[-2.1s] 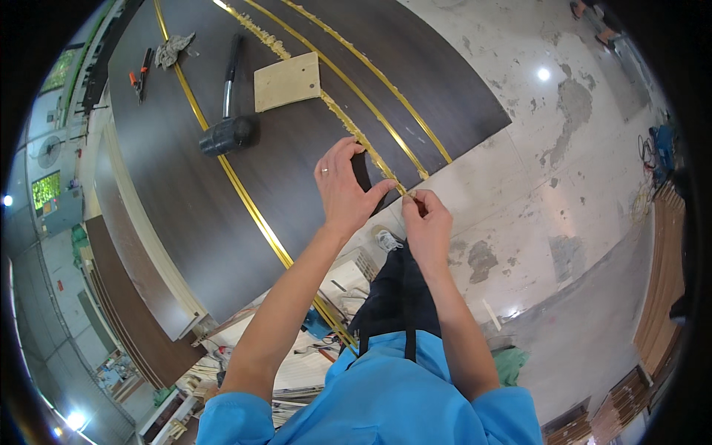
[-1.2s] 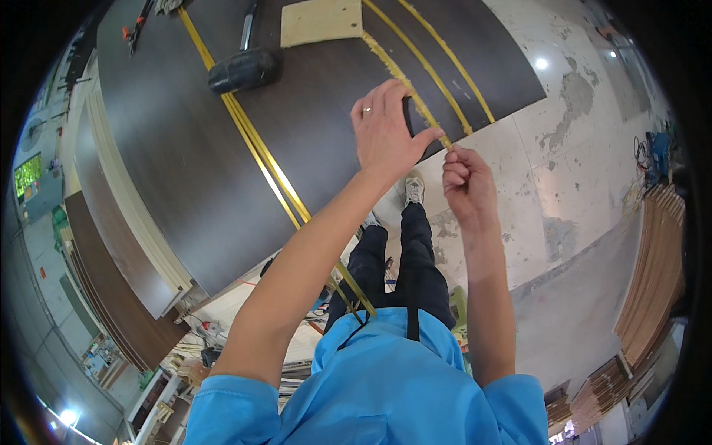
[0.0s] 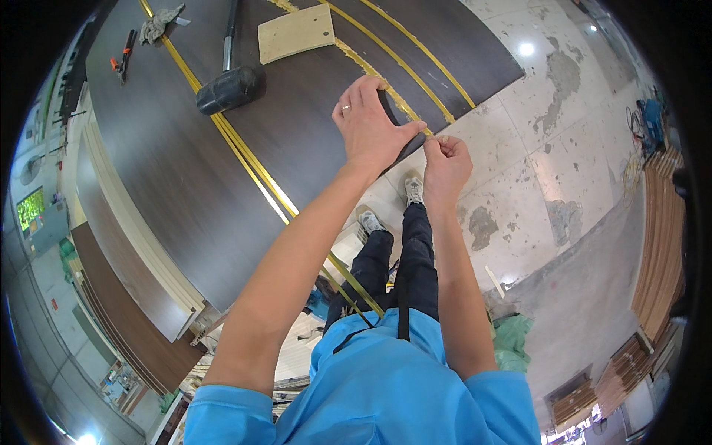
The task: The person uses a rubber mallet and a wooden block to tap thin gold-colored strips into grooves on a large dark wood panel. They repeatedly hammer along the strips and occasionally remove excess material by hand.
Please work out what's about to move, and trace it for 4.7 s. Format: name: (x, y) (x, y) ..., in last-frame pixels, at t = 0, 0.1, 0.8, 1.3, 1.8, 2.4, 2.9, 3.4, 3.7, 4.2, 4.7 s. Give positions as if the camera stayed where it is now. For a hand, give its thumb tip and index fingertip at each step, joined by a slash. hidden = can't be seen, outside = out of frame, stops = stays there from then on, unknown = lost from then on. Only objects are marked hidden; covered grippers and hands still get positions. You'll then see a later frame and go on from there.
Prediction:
light wooden block: (296, 34) (296, 34) (296, 34) (296, 34) (296, 34) (296, 34) (296, 34) (292, 35) (293, 40) (411, 49) (437, 94)
left hand: (419, 127)/(381, 84) (417, 127)/(380, 83) (414, 127)/(381, 84) (417, 125)/(383, 85) (417, 126)/(381, 83) (419, 124)/(381, 82) (418, 120)/(374, 75) (421, 127)/(358, 83) stops
right hand: (431, 138)/(433, 142) (430, 139)/(431, 144) (442, 138)/(439, 137) (442, 111)/(447, 117) (430, 132)/(428, 138) (427, 131)/(433, 136) (428, 127)/(432, 135) (316, 35)/(311, 2) (318, 54)/(298, 20) (449, 73)/(423, 23) (480, 104)/(446, 82)

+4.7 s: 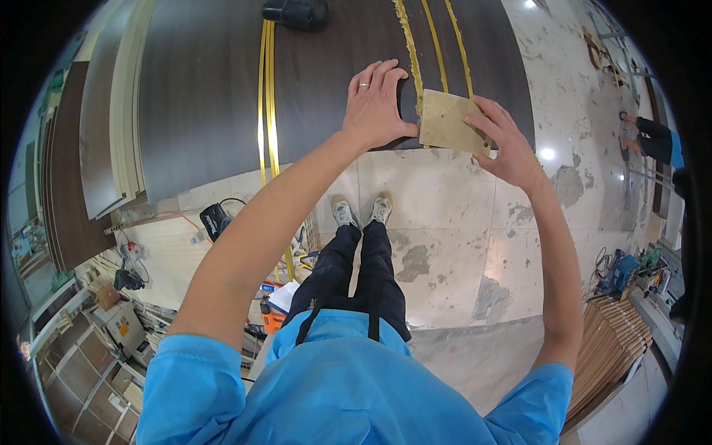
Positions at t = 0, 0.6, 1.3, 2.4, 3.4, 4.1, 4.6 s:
light wooden block: (455, 122) (445, 122) (438, 125) (428, 115) (403, 118) (390, 114) (388, 115)
black rubber mallet: (295, 11) (295, 11) (295, 11) (497, 117) (448, 132) (478, 113) (443, 127)
left hand: (415, 128)/(402, 73) (417, 146)/(421, 87) (411, 154)/(420, 100) (397, 141)/(410, 107) (372, 148)/(385, 116) (358, 144)/(370, 114) (356, 144)/(369, 113)
right hand: (483, 153)/(469, 119) (477, 147)/(456, 118) (369, 28)/(360, 4) (494, 146)/(494, 137) (459, 146)/(462, 136) (468, 142)/(472, 130) (450, 142)/(457, 137)

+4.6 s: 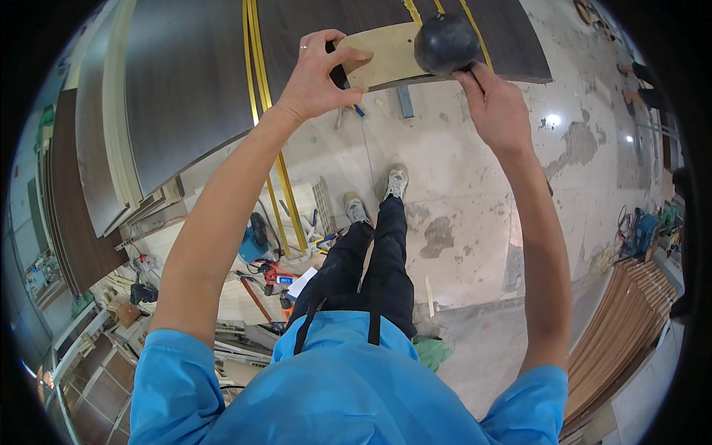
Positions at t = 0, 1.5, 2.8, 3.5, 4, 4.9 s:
light wooden block: (387, 56) (391, 56) (392, 50) (393, 51) (386, 30) (390, 39)
black rubber mallet: (449, 49) (473, 22) (519, 59) (461, 36) (524, 14) (496, 22)
left hand: (358, 92)/(366, 56) (375, 93)/(385, 59) (380, 90)/(389, 55) (382, 91)/(387, 56) (383, 65)/(382, 30) (386, 68)/(387, 40)
right hand: (461, 65)/(467, 64) (472, 61)/(471, 56) (510, 89)/(506, 85) (472, 61)/(477, 61) (522, 42)/(518, 41) (486, 44)/(489, 50)

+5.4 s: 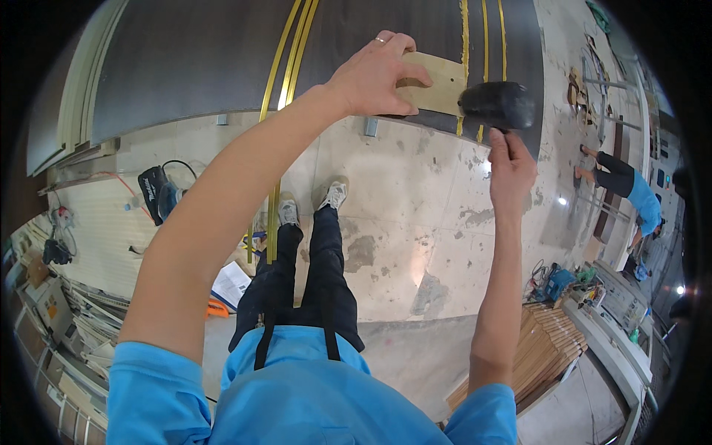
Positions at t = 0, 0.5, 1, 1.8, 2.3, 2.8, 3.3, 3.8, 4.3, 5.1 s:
light wooden block: (429, 83) (428, 98) stops
black rubber mallet: (497, 111) (482, 130) (507, 192) (434, 186) (401, 179) (426, 175) stops
left hand: (410, 109)/(427, 83) (403, 122)/(425, 97) (334, 145)/(330, 128) (363, 177)/(362, 180) (265, 156)/(289, 147) (282, 166)/(288, 161) (224, 153)/(269, 140) (200, 115)/(247, 130) (197, 88)/(230, 104) (205, 66)/(235, 79)
right hand: (497, 134)/(497, 137) (490, 152)/(490, 154) (529, 189)/(525, 197) (501, 173)/(488, 168) (447, 169)/(445, 172) (440, 120)/(445, 114) (429, 160)/(426, 159) (330, 284)/(325, 287) (289, 239)/(283, 241) (309, 86)/(294, 73)

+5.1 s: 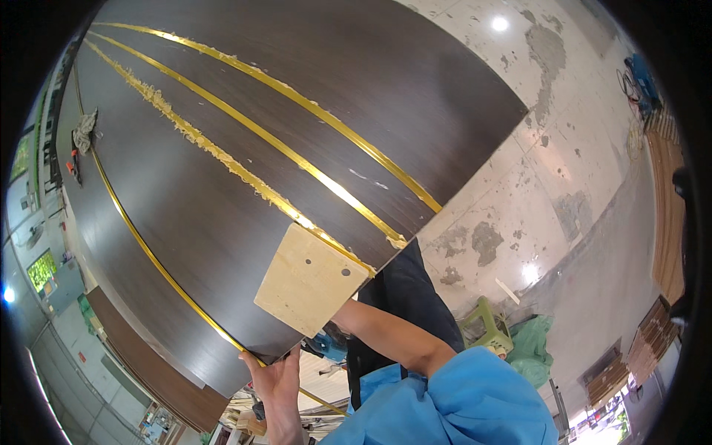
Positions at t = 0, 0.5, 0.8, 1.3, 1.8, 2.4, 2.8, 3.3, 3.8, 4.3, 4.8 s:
left hand: (238, 349)/(256, 327) (224, 352)/(253, 335) (225, 347)/(254, 329) (230, 345)/(251, 325) (240, 338)/(265, 317) (249, 335)/(272, 315) (244, 340)/(267, 320) (233, 340)/(263, 322) (244, 329)/(272, 310) (250, 327)/(283, 307) (175, 421)/(176, 419)
right hand: (293, 257)/(277, 257) (314, 239)/(292, 238) (327, 249)/(303, 245) (318, 267)/(294, 268) (334, 254)/(307, 251) (359, 245)/(330, 241) (361, 250)/(324, 244) (334, 229)/(297, 228) (349, 209)/(316, 208) (367, 220)/(337, 224) (437, 224)/(431, 232)

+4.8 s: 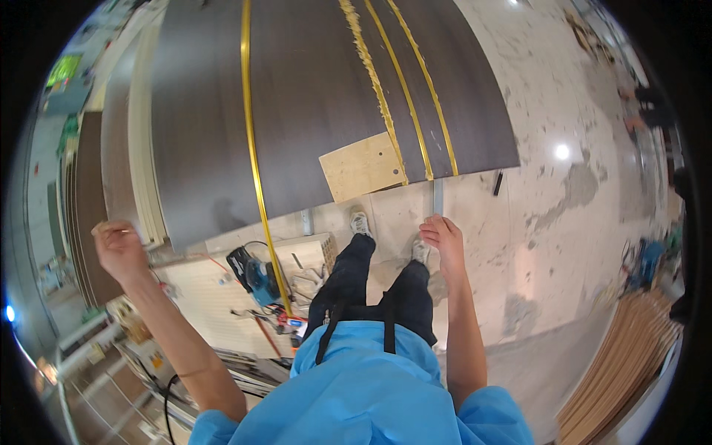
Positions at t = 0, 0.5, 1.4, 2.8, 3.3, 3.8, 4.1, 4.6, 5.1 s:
light wooden block: (363, 167) (363, 167) (330, 174) (354, 148) (359, 151) (367, 152) (368, 153) (368, 155) (381, 160)
black rubber mallet: (498, 182) (498, 182) (501, 159) (414, 281) (429, 295) (536, 240) (505, 84) (484, 67) (482, 77)
left hand: (103, 238)/(107, 235) (223, 268)/(211, 251) (319, 227)/(279, 168) (344, 168)/(316, 124) (357, 169)/(333, 125) (361, 171)/(343, 127) (363, 171)/(343, 129) (362, 172)/(343, 133) (380, 178)/(366, 137)
right hand: (435, 214)/(425, 221) (507, 274)/(500, 278) (486, 189)/(498, 192) (409, 297)/(410, 300) (423, 316)/(427, 314) (504, 262)/(498, 260) (460, 208)/(475, 190) (438, 167)/(451, 164) (456, 172)/(465, 163)

